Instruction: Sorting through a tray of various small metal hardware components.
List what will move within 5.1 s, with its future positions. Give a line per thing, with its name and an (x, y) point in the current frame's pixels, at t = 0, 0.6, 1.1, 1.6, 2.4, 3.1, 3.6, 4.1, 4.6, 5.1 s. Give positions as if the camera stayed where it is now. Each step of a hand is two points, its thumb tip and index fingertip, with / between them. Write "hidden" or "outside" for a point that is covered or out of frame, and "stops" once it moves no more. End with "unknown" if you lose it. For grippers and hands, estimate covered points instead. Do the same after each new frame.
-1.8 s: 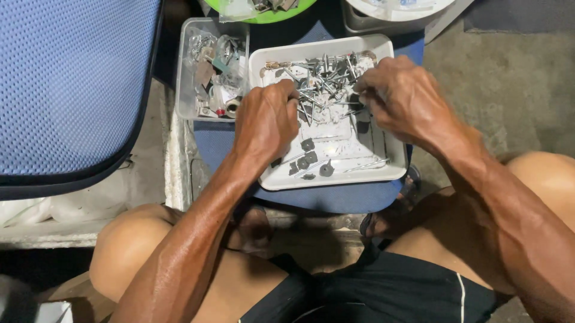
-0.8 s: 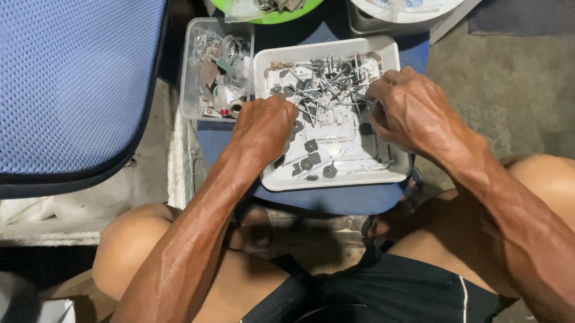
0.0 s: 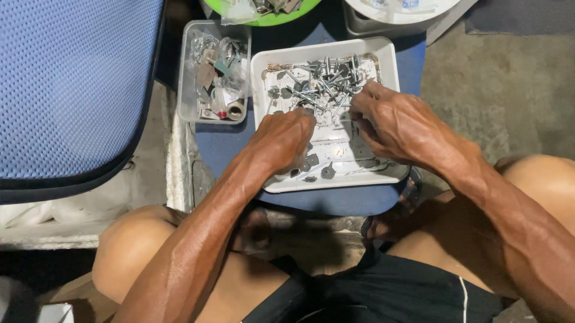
silver roofing nail: (343, 112) (331, 124) (329, 117) (330, 104) hidden hidden hidden hidden hidden hidden
left hand: (297, 143)/(301, 141) (309, 119)/(320, 115) (321, 117)/(332, 115) (316, 103)/(328, 96) (298, 96)/(298, 99) (282, 131)/(285, 129) (275, 127)/(281, 127) (287, 106)/(293, 109) (305, 154)/(305, 150) (306, 116)/(311, 120)
right hand: (368, 130)/(359, 118) (344, 131)/(342, 128) (339, 124)/(334, 121) (337, 110)/(336, 95) (347, 99)/(342, 96) (348, 112)/(347, 106) (334, 119)/(331, 112) (350, 105)/(349, 105) (334, 119)/(330, 122) (334, 116)/(341, 126)

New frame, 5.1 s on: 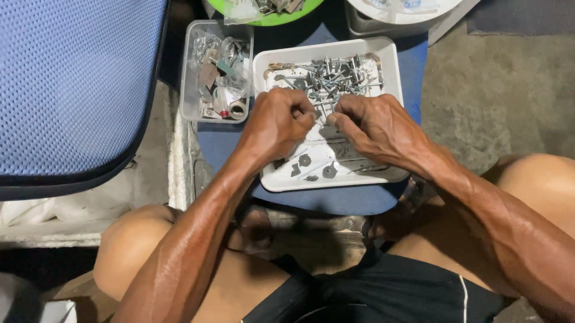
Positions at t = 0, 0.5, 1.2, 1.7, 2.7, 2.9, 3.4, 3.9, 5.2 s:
silver roofing nail: (325, 117) (328, 121) (324, 99) hidden hidden hidden hidden hidden hidden
silver roofing nail: hidden hidden hidden hidden hidden hidden (346, 98) hidden (331, 107)
left hand: (309, 116)/(314, 120) (313, 115)/(320, 113) (311, 94)/(318, 91) (310, 91)/(315, 89) (310, 123)/(307, 122) (308, 122)/(302, 123) (308, 106)/(310, 106) (302, 104)/(306, 102) (313, 113)/(316, 108)
right hand: (337, 116)/(343, 127) (333, 122)/(346, 141) (332, 118)/(325, 88) (348, 90)/(360, 88) (361, 107)/(354, 102) (353, 112)/(349, 107) (367, 96)/(355, 91) (334, 120)/(337, 114) (333, 109)/(325, 108)

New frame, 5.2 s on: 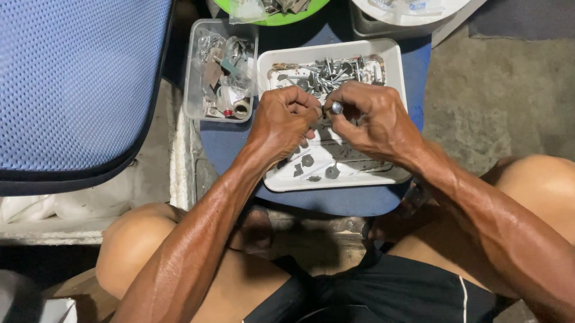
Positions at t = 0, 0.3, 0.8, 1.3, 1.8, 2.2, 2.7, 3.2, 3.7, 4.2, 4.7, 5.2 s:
left hand: (316, 114)/(319, 108) (312, 104)/(314, 99) (309, 99)/(317, 93) (307, 91)/(312, 98) (311, 93)/(314, 99) (301, 89)/(307, 95) (281, 70)/(288, 68) (274, 60)/(281, 61) (284, 68)/(292, 66) (293, 128)/(288, 123) (292, 140)/(283, 125) (262, 128)/(279, 148)
right hand: (337, 110)/(329, 109) (327, 118)/(317, 94) (337, 107)/(337, 99) (345, 116)/(345, 101) (372, 107)/(366, 112) (357, 96)/(355, 84) (324, 108)/(318, 84) (345, 125)/(350, 115) (343, 110)/(347, 107) (314, 95)/(313, 94) (322, 110)/(326, 103) (339, 77)/(343, 77)

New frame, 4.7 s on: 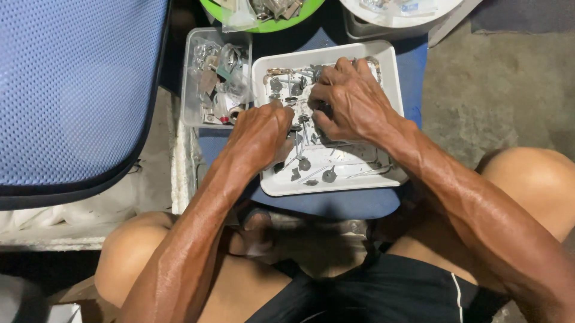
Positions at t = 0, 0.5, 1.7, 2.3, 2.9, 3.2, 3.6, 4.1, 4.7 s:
left hand: (290, 143)/(280, 128) (260, 132)/(277, 151) (303, 106)/(306, 109) (314, 125)/(319, 125) (278, 88)/(287, 96) (281, 95)/(287, 102) (282, 94)/(283, 104) (298, 118)/(297, 120) (288, 125)/(282, 130)
right hand: (319, 113)/(322, 105) (332, 80)/(337, 80) (333, 128)/(326, 130) (327, 123)/(324, 120) (367, 110)/(371, 84) (361, 84)/(375, 82) (387, 59)/(379, 60) (383, 91)/(376, 83) (383, 86)/(389, 70)

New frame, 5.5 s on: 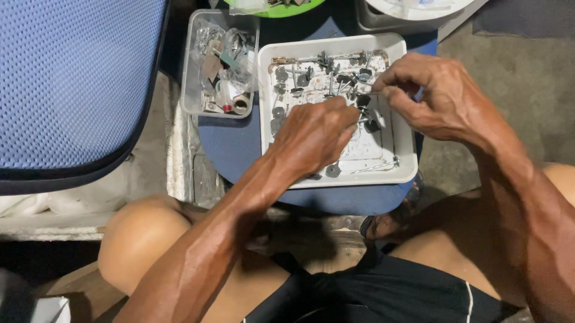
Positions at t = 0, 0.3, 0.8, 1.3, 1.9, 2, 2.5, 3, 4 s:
silver roofing nail: (370, 92) (384, 73) (399, 81) (372, 98) (368, 103) (367, 94) hidden hidden hidden
dark rubber washer: hidden hidden (365, 74) (354, 82) (364, 102) (365, 95) hidden hidden hidden
left hand: (350, 124)/(349, 126) (368, 120)/(354, 129) (359, 74)/(359, 81) (351, 83)/(348, 83) (364, 98)/(368, 103) (358, 91)/(362, 102) (320, 91)/(316, 93) (259, 118)/(273, 138) (311, 174)/(299, 163)
right hand: (390, 88)/(379, 93) (401, 76)/(391, 77) (400, 87)/(395, 78) (380, 104)/(370, 100) (367, 104)/(370, 100) (376, 95)/(380, 95) (397, 92)/(391, 84) (376, 115)/(377, 113) (369, 126)/(368, 120)

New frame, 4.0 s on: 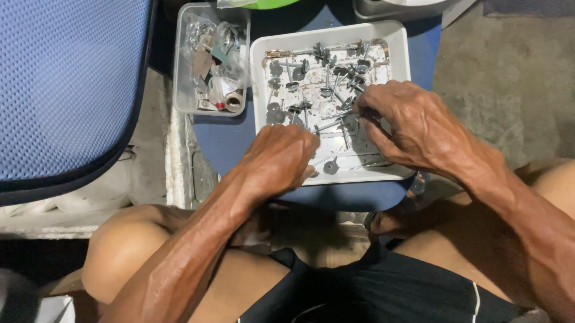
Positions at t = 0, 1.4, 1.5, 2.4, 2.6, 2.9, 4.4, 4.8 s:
dark rubber washer: hidden (322, 101) (323, 101) (334, 122) hidden hidden hidden hidden
silver roofing nail: hidden hidden hidden hidden hidden hidden (337, 127) (347, 110)
left hand: (310, 170)/(297, 160) (319, 103)/(319, 98) (320, 104)/(318, 100) (332, 117)/(333, 120) (323, 111)/(327, 118) (300, 84)/(286, 114) (322, 125)/(327, 127) (349, 116)/(338, 102)
right hand: (369, 120)/(367, 114) (367, 122)/(357, 114) (363, 123)/(354, 116) (346, 130)/(344, 116) (358, 115)/(366, 113) (362, 104)/(367, 106) (339, 129)/(347, 122) (348, 119)/(357, 103)

